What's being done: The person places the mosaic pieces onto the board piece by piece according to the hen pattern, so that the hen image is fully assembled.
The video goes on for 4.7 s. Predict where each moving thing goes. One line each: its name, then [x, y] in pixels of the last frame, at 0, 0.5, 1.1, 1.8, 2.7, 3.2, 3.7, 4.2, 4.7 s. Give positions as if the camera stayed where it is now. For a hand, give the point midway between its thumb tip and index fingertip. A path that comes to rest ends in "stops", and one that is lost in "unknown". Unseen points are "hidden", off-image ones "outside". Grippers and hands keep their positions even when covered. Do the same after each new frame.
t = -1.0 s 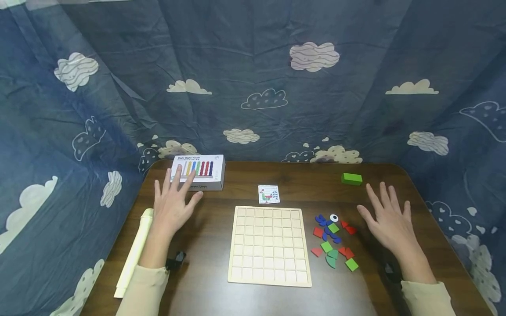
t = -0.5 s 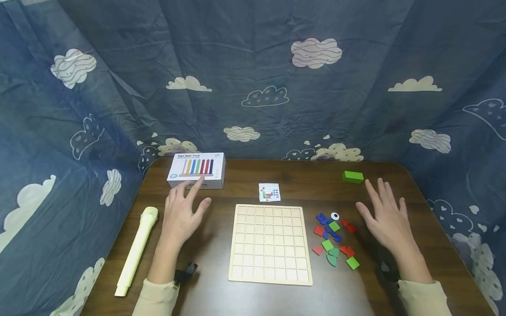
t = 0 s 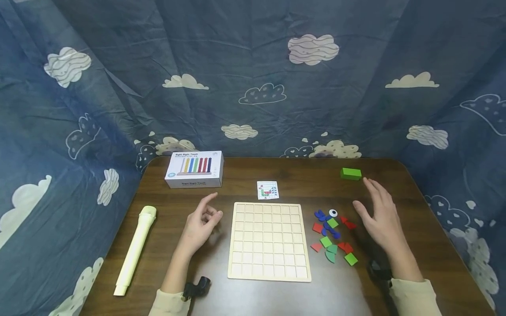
red quarter-circle piece: [350, 226] [350, 226] [350, 226] [350, 224] [330, 209] [285, 205] [257, 209] [250, 216] [249, 216]
left hand: [228, 202] [241, 218] [245, 229] [244, 230] [245, 230] stops
right hand: [364, 189] [365, 197] [356, 220] [358, 222] [337, 209] [294, 205] [265, 208] [258, 214] [258, 214]

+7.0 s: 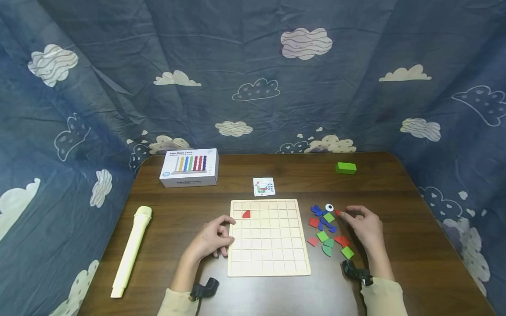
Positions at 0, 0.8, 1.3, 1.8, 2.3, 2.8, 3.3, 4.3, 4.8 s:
small red triangle piece: [338, 212] [339, 210] [286, 202] [240, 216] [238, 222] stops
right hand: [349, 210] [346, 211] [296, 203] [250, 216] [245, 221] [245, 221] [245, 221] [342, 207] [338, 203]

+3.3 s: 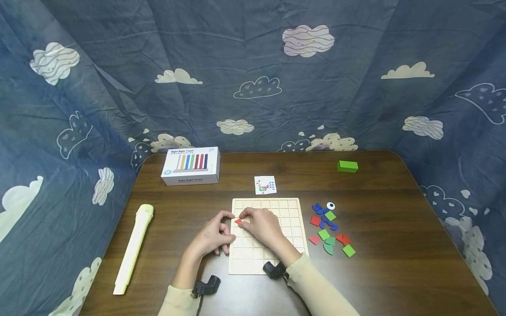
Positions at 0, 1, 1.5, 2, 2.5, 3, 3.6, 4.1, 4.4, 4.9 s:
round white eye piece: [330, 206] [330, 205] [330, 206] [326, 203] [326, 201] [325, 201] [286, 208] [254, 220] [249, 221] [247, 221]
right hand: [246, 219] [344, 205] [339, 201] [337, 203] [334, 200] [332, 201] [293, 208] [263, 220] [257, 221] [256, 221]

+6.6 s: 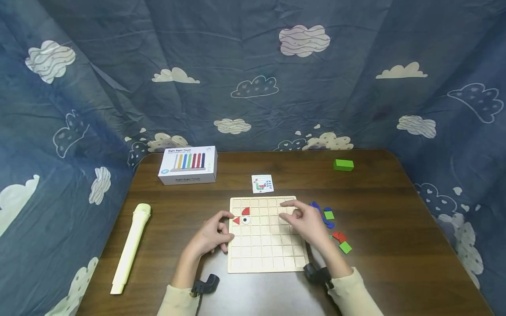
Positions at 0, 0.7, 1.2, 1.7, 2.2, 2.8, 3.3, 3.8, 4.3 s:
light green square piece: [329, 215] [329, 215] [329, 215] [328, 211] [289, 207] [248, 227] stops
right hand: [287, 210] [340, 215] [337, 214] [337, 211] [298, 209] [257, 226] stops

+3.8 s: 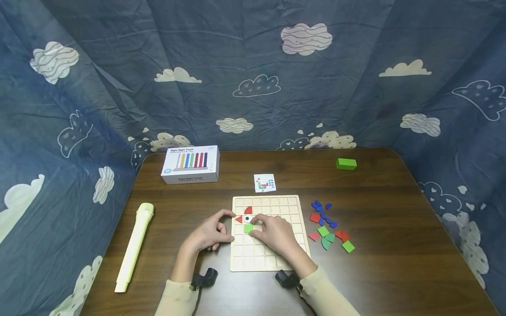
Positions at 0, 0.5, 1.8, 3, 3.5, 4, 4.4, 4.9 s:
light green square piece: [323, 231] [323, 231] [322, 230] [251, 238] stops
right hand: [258, 227] [261, 227] [331, 230] [260, 237] [258, 237] [257, 238] [270, 233] [332, 238]

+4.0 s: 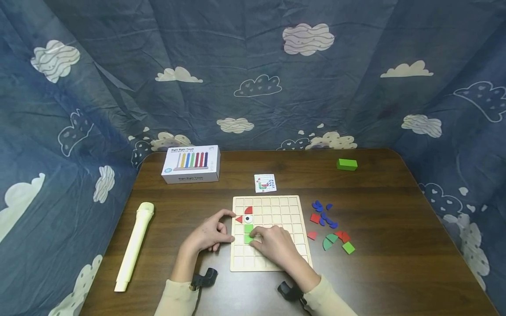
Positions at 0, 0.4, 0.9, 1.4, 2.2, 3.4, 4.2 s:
right hand: [257, 238] [270, 234] [332, 239] [330, 241] [332, 241] [331, 244] [328, 240]

